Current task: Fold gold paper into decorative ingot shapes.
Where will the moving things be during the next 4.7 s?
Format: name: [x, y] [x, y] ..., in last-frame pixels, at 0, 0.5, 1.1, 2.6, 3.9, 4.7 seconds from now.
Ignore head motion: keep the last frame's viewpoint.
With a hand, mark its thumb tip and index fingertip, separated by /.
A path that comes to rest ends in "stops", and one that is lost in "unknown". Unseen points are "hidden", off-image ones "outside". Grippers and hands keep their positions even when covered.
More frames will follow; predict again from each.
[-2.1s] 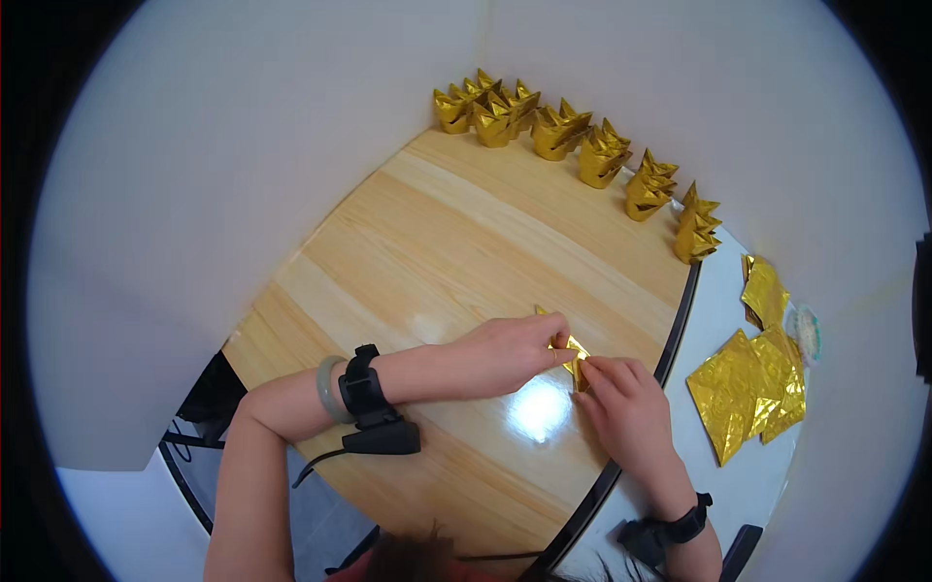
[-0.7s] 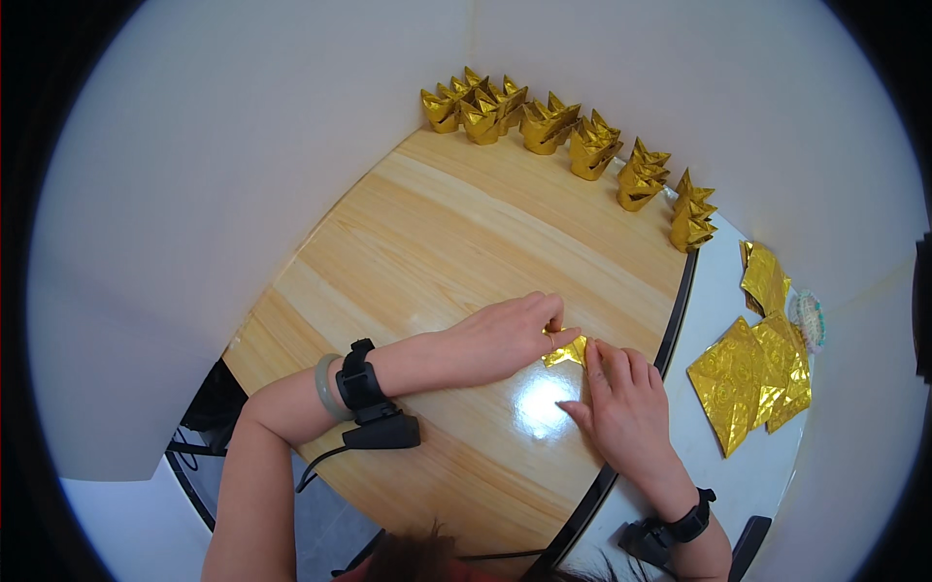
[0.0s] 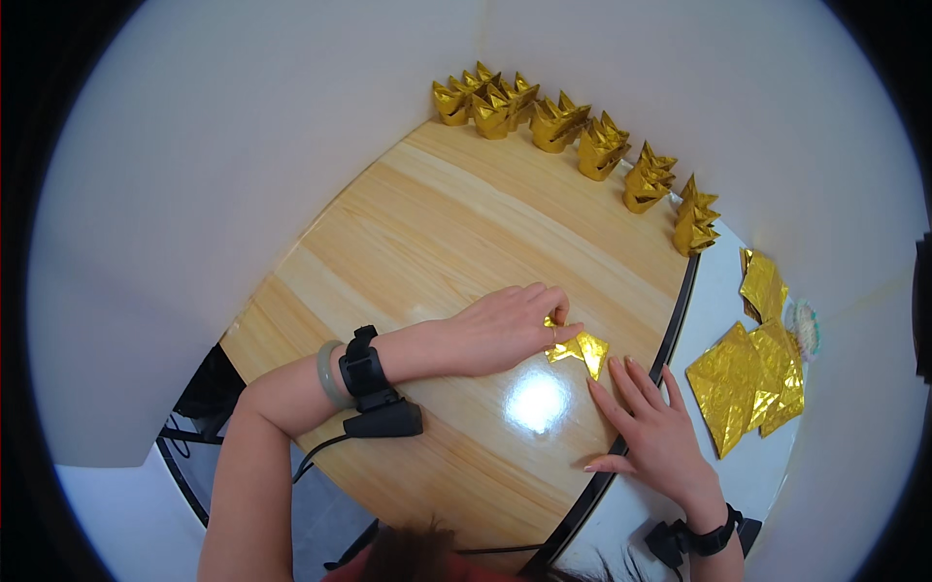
left hand: [556, 345]/[584, 331] [553, 351]/[590, 332] [542, 340]/[587, 315] [568, 354]/[580, 343] [530, 366]/[555, 374] [514, 358]/[552, 372]
right hand: [586, 466]/[601, 382] [593, 370]/[600, 344] [598, 374]/[597, 362] [582, 363]/[609, 339] [602, 388]/[591, 369] [589, 349]/[599, 349]

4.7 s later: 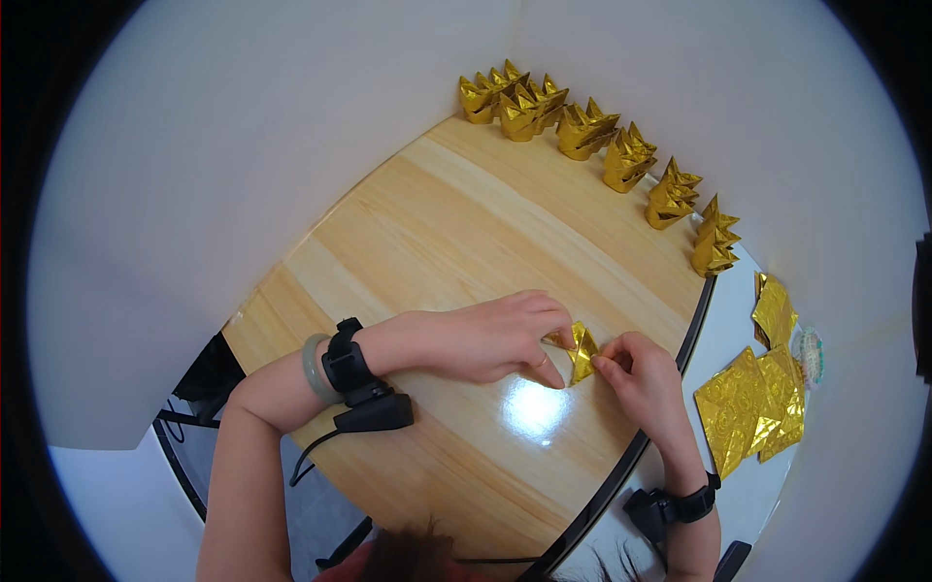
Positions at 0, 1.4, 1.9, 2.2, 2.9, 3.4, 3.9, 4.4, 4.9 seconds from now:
gold paper ingot: [580, 351] [583, 358] [576, 358] [581, 356] [579, 356] [582, 360] [586, 352] [612, 336] [623, 339]
left hand: [525, 368]/[563, 385] [559, 359]/[578, 351] [557, 358]/[577, 340] [556, 360]/[574, 342] [558, 356]/[580, 342] [556, 357]/[583, 353] [586, 361]/[583, 346] [611, 327]/[609, 317] [617, 328]/[617, 319]
right hand: [600, 363]/[610, 364] [597, 425]/[607, 376] [595, 380]/[598, 356] [610, 386]/[606, 365] [593, 376]/[609, 363] [599, 366]/[614, 346] [597, 356]/[611, 348] [626, 341]/[616, 353] [647, 337]/[628, 332]

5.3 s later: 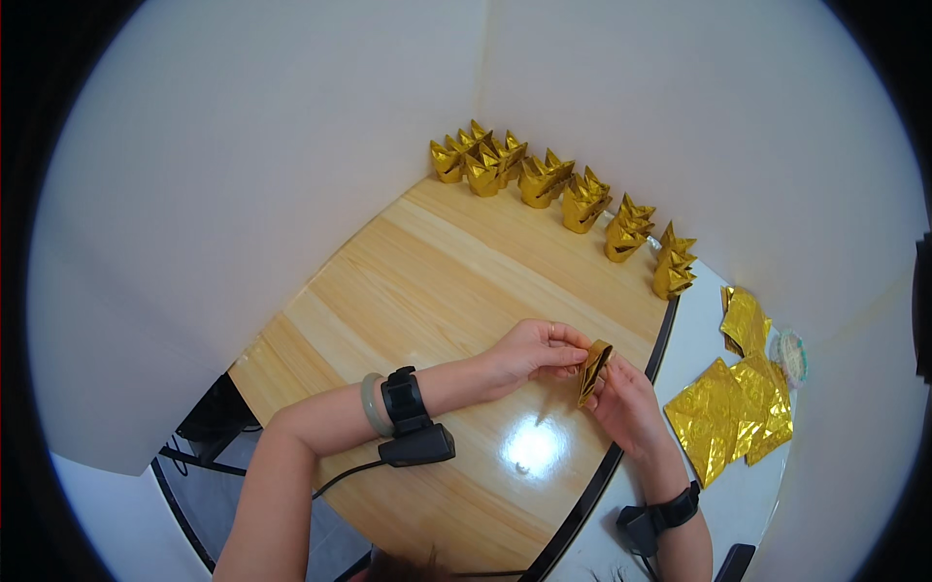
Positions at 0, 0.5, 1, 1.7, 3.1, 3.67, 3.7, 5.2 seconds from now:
gold paper ingot: [594, 370] [602, 366] [589, 387] [575, 385] [524, 204] stops
gold foil paper sheet: [703, 419] [703, 419] [703, 419] [703, 419] [703, 419] [703, 423] [708, 422] [596, 376]
left hand: [580, 352]/[588, 347] [576, 352]/[581, 340] [563, 391]/[570, 379] [557, 385]/[564, 375] [488, 182]/[497, 181] [571, 383]/[593, 338] [568, 381]/[590, 336] [555, 344]/[575, 310]
right hand: [612, 357]/[589, 355] [625, 351]/[601, 357] [603, 365]/[596, 372] [597, 409]/[596, 395] [594, 380]/[592, 365] [687, 446]/[712, 378] [690, 440]/[713, 375] [646, 370]/[656, 329]

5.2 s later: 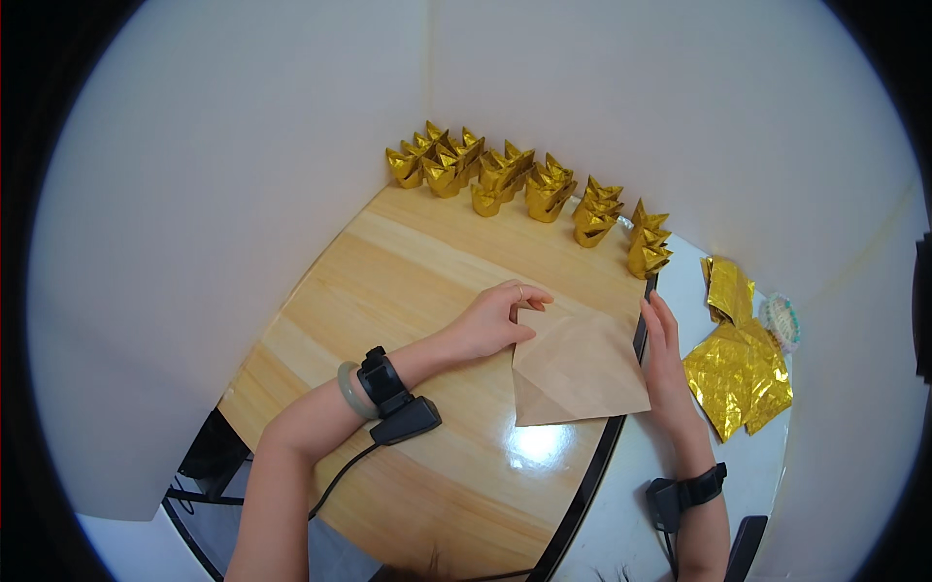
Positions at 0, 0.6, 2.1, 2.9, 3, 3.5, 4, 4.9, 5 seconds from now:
gold foil paper sheet: [578, 367] [565, 365] [559, 341] [565, 338] [564, 340] [546, 341] [553, 365] stops
left hand: [534, 338]/[550, 301] [538, 418]/[566, 338] [542, 428]/[564, 357] [526, 403]/[560, 360] [526, 389]/[548, 363] [544, 373]/[540, 352] [526, 342]/[530, 335] [504, 397]/[551, 339] [507, 385]/[537, 348]
right hand: [631, 353]/[635, 311] [583, 414]/[577, 351] [583, 377]/[608, 312] [601, 374]/[611, 328] [604, 381]/[602, 348] [579, 375]/[577, 335] [510, 486]/[522, 395] [610, 388]/[604, 355] [609, 388]/[607, 369]

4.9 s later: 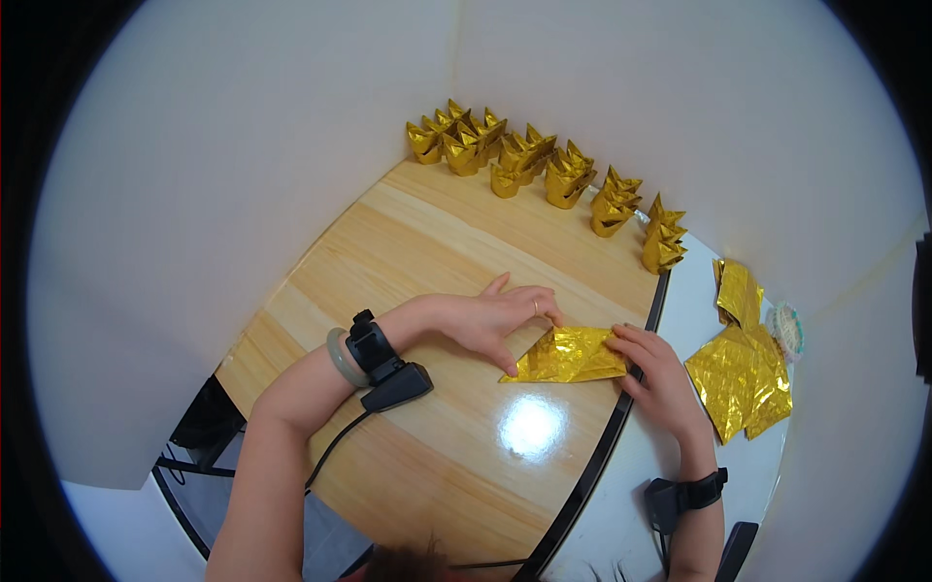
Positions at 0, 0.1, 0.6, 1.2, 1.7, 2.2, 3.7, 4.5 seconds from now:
gold foil paper sheet: [568, 356] [566, 354] [567, 360] [583, 335] [559, 342] [571, 345] [559, 362] [558, 365]
left hand: [510, 380]/[562, 326] [514, 368]/[547, 334] [537, 363]/[537, 347] [550, 342]/[555, 326] [537, 354]/[569, 324] [536, 355]/[569, 321] [534, 380]/[538, 363] [532, 364]/[544, 361]
right hand: [617, 380]/[613, 346] [616, 380]/[615, 361] [598, 367]/[614, 341] [617, 353]/[621, 344] [559, 395]/[574, 343] [580, 416]/[625, 336] [584, 373]/[583, 359] [541, 416]/[556, 354]

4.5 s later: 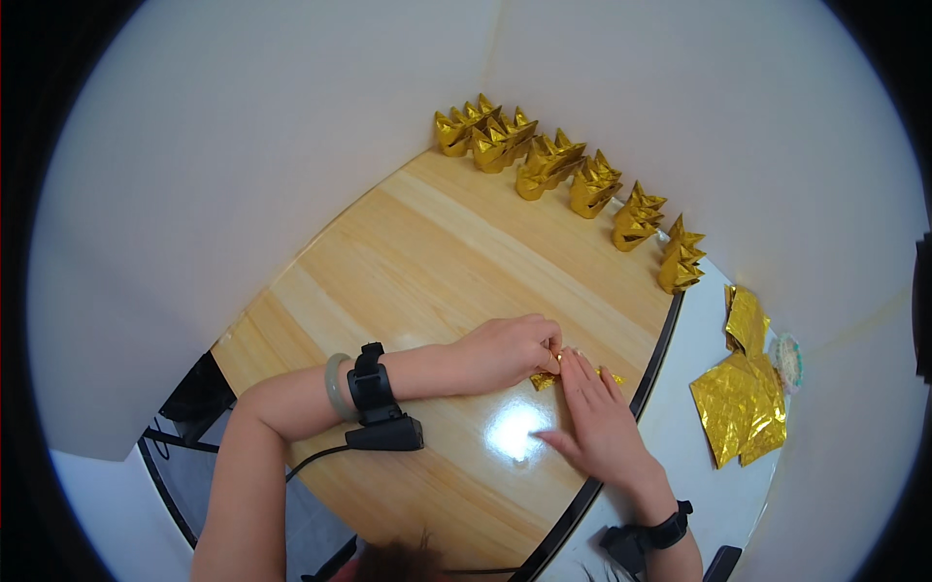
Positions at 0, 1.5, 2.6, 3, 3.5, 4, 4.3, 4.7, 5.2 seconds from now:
left hand: [542, 372]/[554, 369] [532, 390]/[569, 373] [546, 366]/[575, 363] [546, 373]/[544, 368] [546, 369]/[577, 370] [546, 373]/[569, 374] [546, 372]/[573, 369] [542, 385]/[571, 362] [542, 378]/[570, 360]
right hand: [546, 424]/[568, 364] [569, 430]/[564, 398] [578, 376]/[596, 343] [583, 377]/[591, 353] [584, 378]/[585, 359] [562, 397]/[585, 366] [562, 410]/[588, 372] [578, 406]/[587, 379] [573, 405]/[583, 385]

